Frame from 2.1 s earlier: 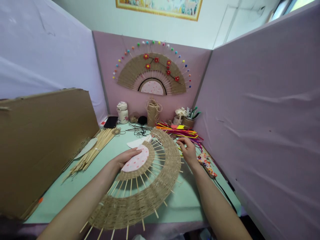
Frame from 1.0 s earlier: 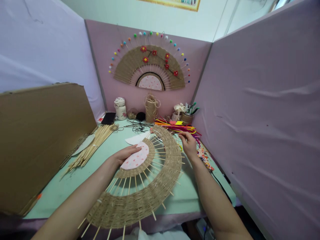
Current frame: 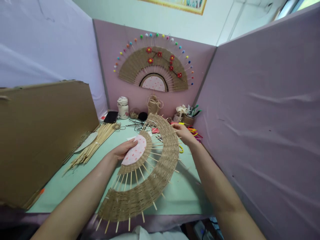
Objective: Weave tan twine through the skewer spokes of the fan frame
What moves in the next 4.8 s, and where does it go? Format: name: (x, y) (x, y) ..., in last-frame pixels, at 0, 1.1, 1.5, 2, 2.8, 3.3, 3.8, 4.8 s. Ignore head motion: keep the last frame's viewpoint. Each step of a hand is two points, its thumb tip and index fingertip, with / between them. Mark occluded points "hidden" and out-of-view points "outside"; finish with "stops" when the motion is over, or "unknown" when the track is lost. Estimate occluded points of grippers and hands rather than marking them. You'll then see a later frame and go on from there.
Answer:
woven fan frame with skewer spokes: (146, 165) (146, 167) (146, 169) (147, 170) (148, 172) stops
tan twine strand: (172, 126) (168, 120) (168, 121) (169, 121) (169, 122) (170, 122) (169, 120) (167, 122)
left hand: (140, 142)/(142, 141) (140, 143)/(142, 143) (140, 144)/(143, 143) (140, 146)/(144, 144) (142, 148)/(145, 146) stops
right hand: (169, 130)/(169, 130) (167, 123)/(168, 123) (168, 123)/(169, 122) (169, 124)/(169, 123) (173, 126)/(170, 123) (172, 124)/(171, 122) (171, 122)/(170, 122) (169, 125)/(168, 123)

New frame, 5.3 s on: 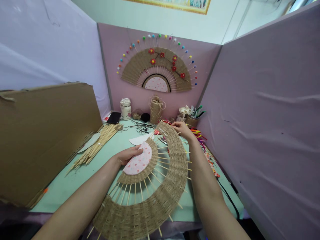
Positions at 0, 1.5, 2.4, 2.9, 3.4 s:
right hand: (171, 127)/(171, 129) (173, 122)/(172, 123) (170, 123)/(169, 124) (168, 124)/(167, 124) (167, 123)/(167, 127)

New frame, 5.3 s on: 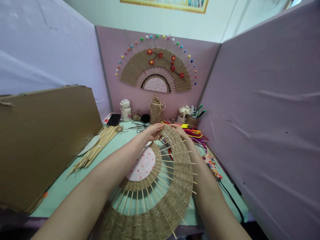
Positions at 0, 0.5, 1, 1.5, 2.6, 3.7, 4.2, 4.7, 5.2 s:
woven fan frame with skewer spokes: (154, 183) (155, 184) (156, 185) (154, 186) (154, 185) (153, 185) (152, 184) (151, 184) (148, 186)
left hand: (165, 125)/(166, 125) (167, 126)/(169, 127) (168, 127)/(168, 127) (166, 126)/(168, 127) (168, 124)/(167, 127) (163, 123)/(165, 125) (165, 124)/(165, 125) (163, 124)/(163, 125) (157, 133)/(160, 130)

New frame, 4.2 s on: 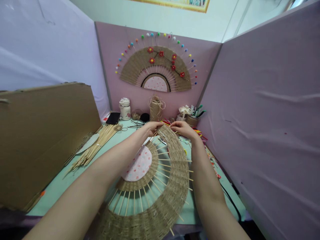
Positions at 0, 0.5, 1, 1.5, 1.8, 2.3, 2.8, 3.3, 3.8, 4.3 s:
woven fan frame with skewer spokes: (151, 183) (150, 183) (147, 185) (144, 183) (145, 176) (143, 175) (143, 174) (143, 173) (142, 170) (140, 167)
tan twine strand: (170, 126) (170, 125) (167, 129) (165, 127) (166, 122) (165, 122) stops
left hand: (165, 124)/(165, 125) (163, 123)/(163, 124) (156, 133)/(160, 129) (140, 153)/(146, 140) (142, 147)/(146, 137) (138, 144)/(138, 142) (138, 144)/(138, 140) (137, 143)/(136, 141) (136, 142)/(134, 140) (132, 139)/(130, 138)
right hand: (171, 128)/(170, 128) (170, 126)/(169, 127) (167, 130)/(166, 132) (165, 127)/(164, 130) (169, 120)/(166, 124) (165, 120)/(162, 126) (163, 122)/(162, 127) (164, 122)/(163, 125) (164, 123)/(163, 125) (164, 120)/(161, 123)

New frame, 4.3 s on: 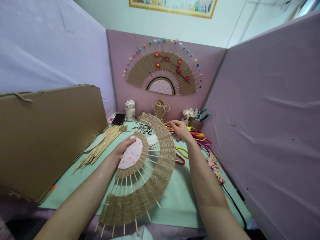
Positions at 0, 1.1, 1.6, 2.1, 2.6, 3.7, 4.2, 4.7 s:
woven fan frame with skewer spokes: (145, 167) (146, 166) (147, 162) (147, 160) (147, 160) (148, 155) (148, 153) (147, 152)
left hand: (137, 139)/(135, 138) (137, 138)/(135, 137) (136, 137)/(133, 137) (135, 136)/(133, 137) (135, 137)/(132, 136) (134, 135)/(131, 136) stops

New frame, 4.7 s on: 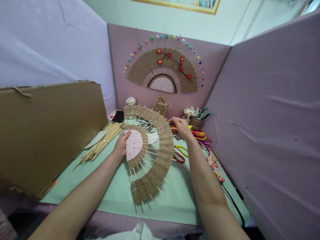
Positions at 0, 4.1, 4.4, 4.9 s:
woven fan frame with skewer spokes: (147, 150) (142, 141) (147, 142) (150, 141)
tan twine strand: (171, 119) (199, 178) (181, 168) (172, 117)
left hand: (132, 132)/(129, 132) (125, 130)/(131, 130) (130, 132)/(134, 130) (132, 133)/(136, 131)
right hand: (172, 117)/(168, 123) (241, 82)/(228, 86) (180, 109)/(175, 111) (180, 109)/(166, 117)

